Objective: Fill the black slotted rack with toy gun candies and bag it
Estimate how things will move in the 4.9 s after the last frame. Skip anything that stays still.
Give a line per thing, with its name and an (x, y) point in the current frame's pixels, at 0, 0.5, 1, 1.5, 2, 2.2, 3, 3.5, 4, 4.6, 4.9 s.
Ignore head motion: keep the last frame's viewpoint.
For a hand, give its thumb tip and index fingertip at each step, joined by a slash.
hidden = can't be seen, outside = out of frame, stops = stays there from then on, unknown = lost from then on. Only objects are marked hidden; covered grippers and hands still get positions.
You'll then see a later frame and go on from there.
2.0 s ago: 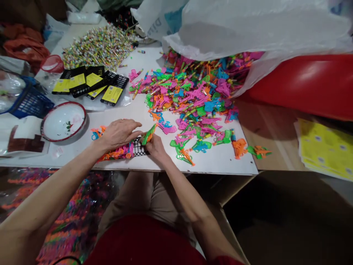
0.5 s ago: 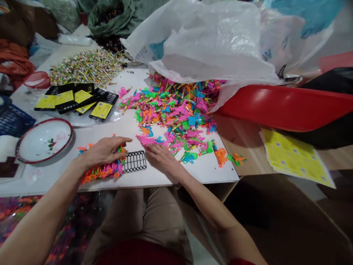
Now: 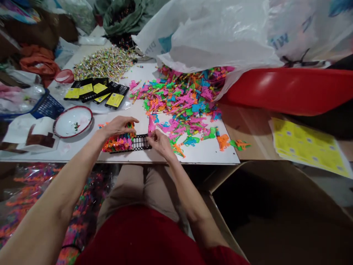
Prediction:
black slotted rack: (128, 144) (130, 142) (130, 140) (130, 140) (129, 140) (130, 141) (129, 141) (131, 142) (128, 137) stops
pink toy gun candy: (151, 125) (138, 146) (133, 140) (133, 141) (132, 141) (133, 141) (138, 139) (144, 133) (161, 128) (169, 133) (169, 136)
left hand: (137, 130)/(138, 122) (137, 129)/(138, 125) (137, 128)/(139, 124) (137, 128)/(139, 125) (137, 128)/(139, 125) (136, 129)/(139, 125) (137, 129)/(138, 126) (138, 129)/(138, 127) (162, 130)/(160, 114) (175, 132)/(167, 129) (175, 135)/(167, 131)
right hand: (147, 138)/(149, 138) (138, 150)/(136, 150) (137, 150)/(137, 139) (132, 149)/(131, 140) (134, 149)/(132, 141) (134, 148)/(132, 141) (136, 148)/(136, 138) (142, 141)/(143, 133) (161, 140)/(159, 132) (179, 138)/(177, 132) (179, 138)/(177, 134)

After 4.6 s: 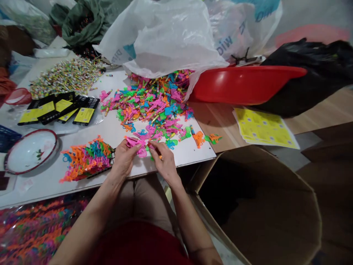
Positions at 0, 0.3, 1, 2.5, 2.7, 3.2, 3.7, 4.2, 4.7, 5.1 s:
black slotted rack: (92, 163) (92, 163) (92, 163) (103, 160) (102, 158) (102, 157) (100, 155) (100, 155) (100, 157) (96, 158)
pink toy gun candy: (139, 146) (140, 148) (133, 151) (109, 158) (108, 156) (105, 158) (105, 158) (107, 159) (107, 154) (102, 157)
pink and orange toy gun candy: hidden hidden hidden hidden hidden hidden hidden hidden (135, 117) (128, 135)
left hand: (143, 145)/(136, 142) (144, 147)/(138, 143) (138, 150)/(134, 146) (105, 149)/(108, 143) (105, 149)/(108, 143) (104, 148)/(108, 143) (105, 149)/(108, 143) (109, 154)/(108, 142) (109, 157)/(109, 143) (103, 159)/(104, 145)
right hand: (150, 149)/(147, 143) (150, 149)/(148, 144) (146, 158)/(141, 152) (117, 164)/(114, 165) (115, 164)/(112, 155) (112, 166)/(107, 160) (113, 165)/(106, 161) (113, 167)/(109, 159) (142, 115)/(142, 110) (137, 134)/(138, 131)

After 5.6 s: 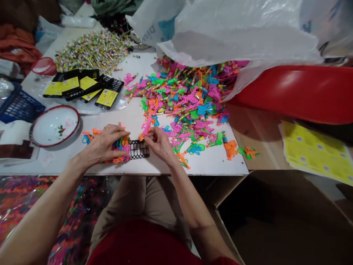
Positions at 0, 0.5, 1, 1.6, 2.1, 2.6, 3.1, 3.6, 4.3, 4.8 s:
pink and orange toy gun candy: (146, 127) (136, 143) (128, 146) (129, 147) (129, 146) (128, 145) (129, 143) stops
blue and orange toy gun candy: hidden hidden hidden hidden hidden hidden (152, 114) (149, 144) (128, 152) (129, 155)
left hand: (129, 155)/(130, 136) (129, 153)/(132, 132) (128, 153)/(133, 140) (128, 152)/(131, 137) (129, 153)/(132, 137) (129, 152)/(132, 138) (130, 152)/(131, 137) (130, 151)/(131, 136) (134, 148)/(130, 135) (134, 149)/(131, 134)
right hand: (145, 139)/(145, 136) (136, 143)/(131, 141) (135, 144)/(132, 142) (200, 107)/(195, 105) (172, 98)/(169, 95) (152, 123)/(148, 122) (158, 120)/(157, 120) (137, 155)/(136, 153) (133, 158)/(132, 156) (131, 159)/(129, 149)

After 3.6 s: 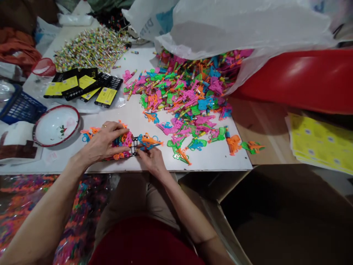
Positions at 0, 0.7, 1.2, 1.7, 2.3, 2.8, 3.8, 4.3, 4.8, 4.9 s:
blue and orange toy gun candy: (149, 141) (129, 150) (129, 152) (128, 155) (131, 152) (129, 153) stops
green toy gun candy: hidden hidden hidden hidden (164, 87) (151, 129) (133, 140) (135, 141) hidden hidden
right hand: (137, 152)/(136, 150) (134, 155)/(133, 153) (131, 156)/(128, 146) (133, 160)/(126, 152) (163, 101)/(159, 101) (155, 138)/(154, 139) (137, 139)/(135, 138) (155, 132)/(151, 127) (185, 115)/(180, 114) (177, 123)/(173, 122)

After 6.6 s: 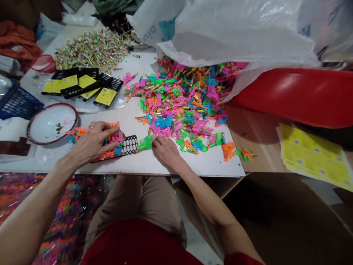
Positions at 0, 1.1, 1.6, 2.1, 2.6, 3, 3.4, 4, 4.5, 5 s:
black slotted rack: (109, 147) (113, 149) (112, 150) (112, 151) (113, 160) (114, 156) (113, 152) stops
green toy gun candy: (146, 143) (130, 149) (129, 152) (128, 156) (126, 159) (129, 153) (126, 152) (124, 156) (124, 154) (124, 153)
right hand: (156, 145)/(155, 144) (129, 154)/(124, 154) unknown

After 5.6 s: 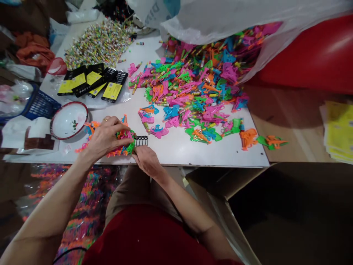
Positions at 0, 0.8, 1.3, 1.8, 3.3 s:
green toy gun candy: (131, 146) (131, 141) (129, 139) (131, 139) hidden
blue toy gun candy: (172, 112) (176, 105) (155, 122) (142, 138) (128, 135)
pink toy gun candy: (146, 119) (146, 119) (146, 119) (146, 119) (141, 125)
left hand: (133, 139)/(129, 129) (131, 137)/(128, 129) (131, 133)/(128, 125) (131, 133)/(130, 124) (130, 122)/(132, 115)
right hand: (131, 156)/(132, 153) (180, 112)/(178, 111) (140, 129)/(143, 131) (144, 138)/(138, 133) (142, 137)/(142, 131)

